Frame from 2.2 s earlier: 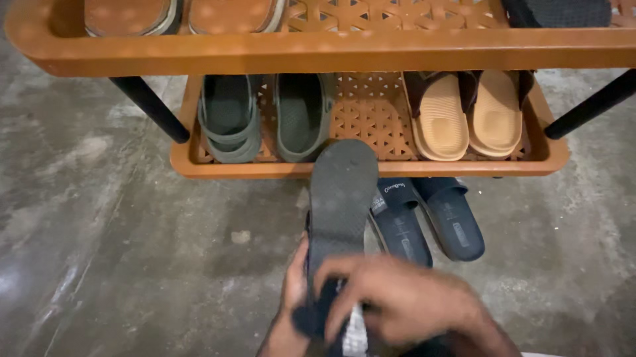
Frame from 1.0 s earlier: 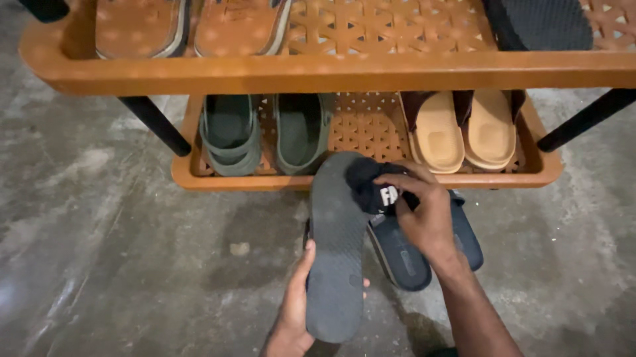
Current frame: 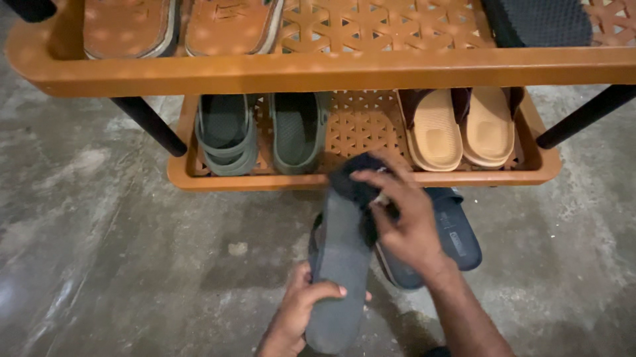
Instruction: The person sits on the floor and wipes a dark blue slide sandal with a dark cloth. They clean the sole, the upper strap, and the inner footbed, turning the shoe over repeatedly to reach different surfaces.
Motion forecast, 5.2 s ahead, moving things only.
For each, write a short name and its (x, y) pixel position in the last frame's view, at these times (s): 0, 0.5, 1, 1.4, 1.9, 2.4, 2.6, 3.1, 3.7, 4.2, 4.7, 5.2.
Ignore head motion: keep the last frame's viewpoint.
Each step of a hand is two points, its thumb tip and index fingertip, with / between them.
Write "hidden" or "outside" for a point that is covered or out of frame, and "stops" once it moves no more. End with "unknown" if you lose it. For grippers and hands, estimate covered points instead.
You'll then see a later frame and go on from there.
black flip-flop: (343, 254) (350, 260) (352, 260) (361, 252) (329, 239) (349, 225) (367, 218) (502, 259) outside outside outside outside
dark cloth with white print: (363, 183) (369, 184) (375, 182) (421, 166) (376, 241) (394, 222) (412, 232) (537, 237) (610, 274) outside outside outside
left hand: (339, 289)/(350, 270) (340, 301)/(334, 273) (341, 301)/(336, 274) (342, 305)/(337, 272) (307, 256)/(335, 256) (341, 261)/(325, 229) (364, 274)/(308, 213) (413, 302)/(401, 244) outside/(619, 111) (535, 115)/(558, 36) (540, 120)/(548, 47) (558, 106)/(538, 52)
right hand: (374, 208)/(358, 176) (377, 208)/(368, 177) (386, 211)/(370, 187) (434, 183)/(432, 149) (386, 252)/(370, 234) (404, 220)/(394, 199) (401, 215)/(399, 183) (523, 227)/(502, 190) (604, 235)/(619, 176) outside outside outside

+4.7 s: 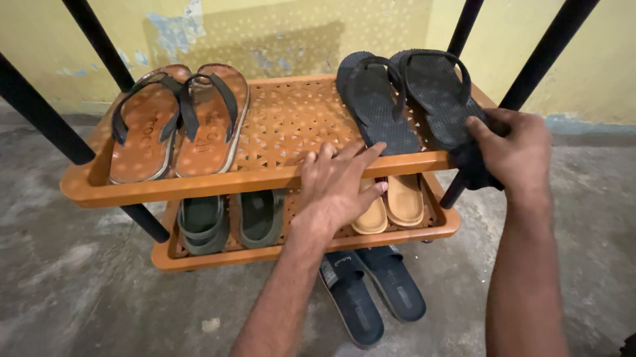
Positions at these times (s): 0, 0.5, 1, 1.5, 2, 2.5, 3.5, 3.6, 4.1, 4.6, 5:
black flip-flop: (439, 102) (422, 107) (391, 145) (391, 145) (391, 145) (391, 145) hidden hidden hidden hidden hidden
dark cloth with white print: (477, 167) (465, 184) (433, 217) (360, 296) (335, 321) (337, 308) (303, 312) (320, 271) (299, 260) (286, 296) (301, 308)
dark blue slide sandal: (351, 297) (351, 297) (351, 297) (351, 297) (306, 321) (286, 271) (271, 303) (273, 300) (276, 302) (269, 294) (278, 300)
left hand: (386, 188)/(382, 144) (391, 179)/(380, 147) (379, 199)/(371, 147) (304, 300)/(307, 269) (329, 340)/(328, 328) (316, 327)/(305, 285) (267, 319)/(276, 271) (269, 316)/(277, 277) (272, 313)/(279, 281) (256, 296)/(275, 280) (260, 294)/(287, 287)
right hand: (471, 121)/(480, 119) (465, 147)/(465, 127) (446, 194)/(446, 190) (341, 284)/(343, 261) (312, 315)/(297, 272) (314, 296)/(320, 241) (308, 308)/(294, 278) (318, 281)/(314, 248) (298, 277)/(297, 238) (299, 302)/(274, 269) (314, 311)/(284, 300)

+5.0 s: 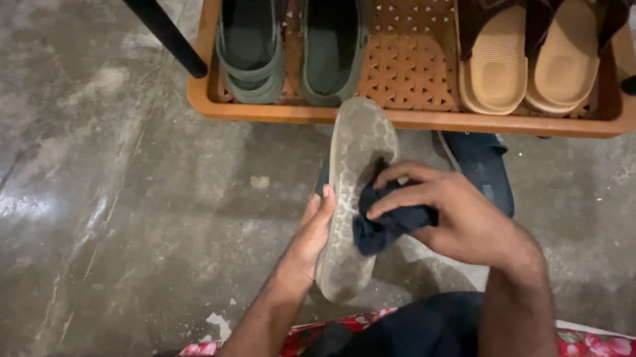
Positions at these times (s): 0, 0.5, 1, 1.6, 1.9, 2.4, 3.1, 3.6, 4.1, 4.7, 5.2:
dark cloth with white print: (390, 216) (403, 139) (413, 136) (416, 128) (389, 167) (422, 125) (410, 133) (380, 164) (376, 180) (346, 212) (347, 202)
dark blue slide sandal: (355, 198) (363, 191) (375, 194) (367, 198) (359, 201) (366, 206) (354, 208) (332, 195) (311, 184) (301, 178) (303, 176)
left hand: (328, 186)/(359, 181) (355, 201)/(363, 185) (360, 208)/(369, 190) (351, 204)/(364, 193) (343, 195)/(356, 187) (360, 209)/(364, 196) (359, 200)/(365, 202) (327, 177)/(347, 181) (318, 176)/(330, 172) (299, 177)/(310, 170) (298, 173)/(313, 173)
right hand: (404, 221)/(368, 203) (410, 164)/(406, 106) (426, 164)/(419, 108) (409, 168)/(411, 118) (386, 201)/(374, 158) (398, 163)/(418, 118) (389, 168)/(416, 114) (378, 189)/(372, 140) (361, 208)/(364, 159) (357, 231)/(328, 213) (340, 248)/(327, 213)

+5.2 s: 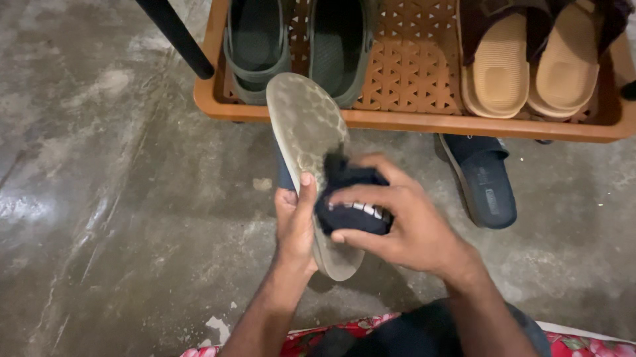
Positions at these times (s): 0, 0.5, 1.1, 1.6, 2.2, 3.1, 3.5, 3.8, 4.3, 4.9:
dark cloth with white print: (354, 202) (374, 188) (358, 255) (343, 194) (354, 183) (399, 141) (420, 134) (417, 127) (412, 80) (439, 139)
dark blue slide sandal: (316, 175) (325, 180) (311, 177) (312, 176) (319, 173) (351, 197) (352, 195) (349, 196) (346, 159) (338, 176)
left hand: (305, 175)/(318, 176) (307, 176)/(331, 172) (300, 169)/(319, 167) (299, 167)/(318, 166) (301, 170)/(316, 168) (350, 190)/(361, 182) (357, 192)/(365, 189) (353, 194)/(359, 184) (352, 197)/(351, 176) (336, 190)/(340, 167)
right hand: (347, 248)/(335, 213) (368, 210)/(356, 175) (377, 275)/(348, 254) (346, 244)/(332, 186) (352, 225)/(342, 186) (397, 161)/(394, 119) (413, 145)/(405, 106) (411, 135)/(399, 93) (391, 106)/(398, 76) (407, 152)/(427, 124)

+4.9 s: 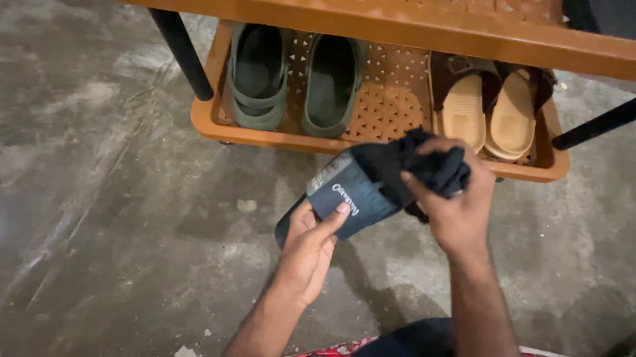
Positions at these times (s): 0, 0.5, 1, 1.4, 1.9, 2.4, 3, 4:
dark cloth with white print: (433, 169) (448, 173) (353, 188) (351, 199) (366, 253) (369, 228) (385, 201) (396, 179)
dark blue slide sandal: (346, 195) (329, 194) (300, 207) (300, 215) (319, 205) (334, 189) (326, 198) (326, 199)
left hand: (345, 207)/(347, 188) (345, 204)/(352, 200) (358, 244)/(345, 199) (355, 263)/(356, 215) (346, 254)/(339, 178) (308, 230)/(328, 176) (321, 207)/(338, 185) (334, 217)/(333, 191)
right hand: (407, 178)/(424, 156) (428, 193)/(449, 152) (368, 220)/(366, 185) (376, 222)/(371, 178) (375, 256)/(350, 228) (382, 238)/(368, 210) (398, 214)/(391, 182) (395, 195)/(412, 162)

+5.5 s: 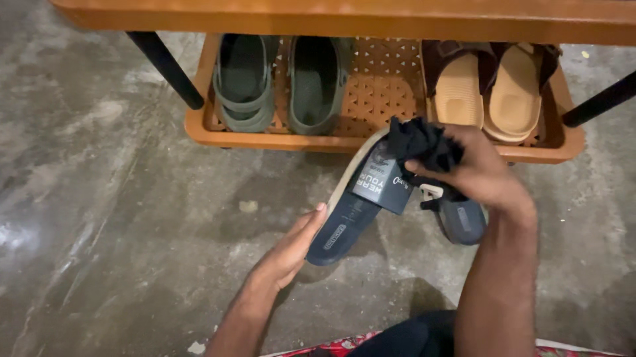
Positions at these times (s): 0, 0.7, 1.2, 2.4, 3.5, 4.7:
dark cloth with white print: (425, 147) (443, 131) (415, 137) (321, 192) (339, 193) (343, 257)
dark blue slide sandal: (366, 193) (378, 186) (357, 175) (326, 156) (325, 159) (326, 172)
left hand: (322, 207)/(349, 217) (329, 205)/(359, 210) (313, 200)/(359, 208) (297, 200)/(322, 196) (296, 201)/(333, 197) (296, 207)/(327, 201)
right hand: (411, 169)/(411, 142) (430, 155)/(429, 111) (441, 161)/(424, 95) (337, 207)/(322, 168) (351, 193)/(353, 160) (348, 266)/(328, 243)

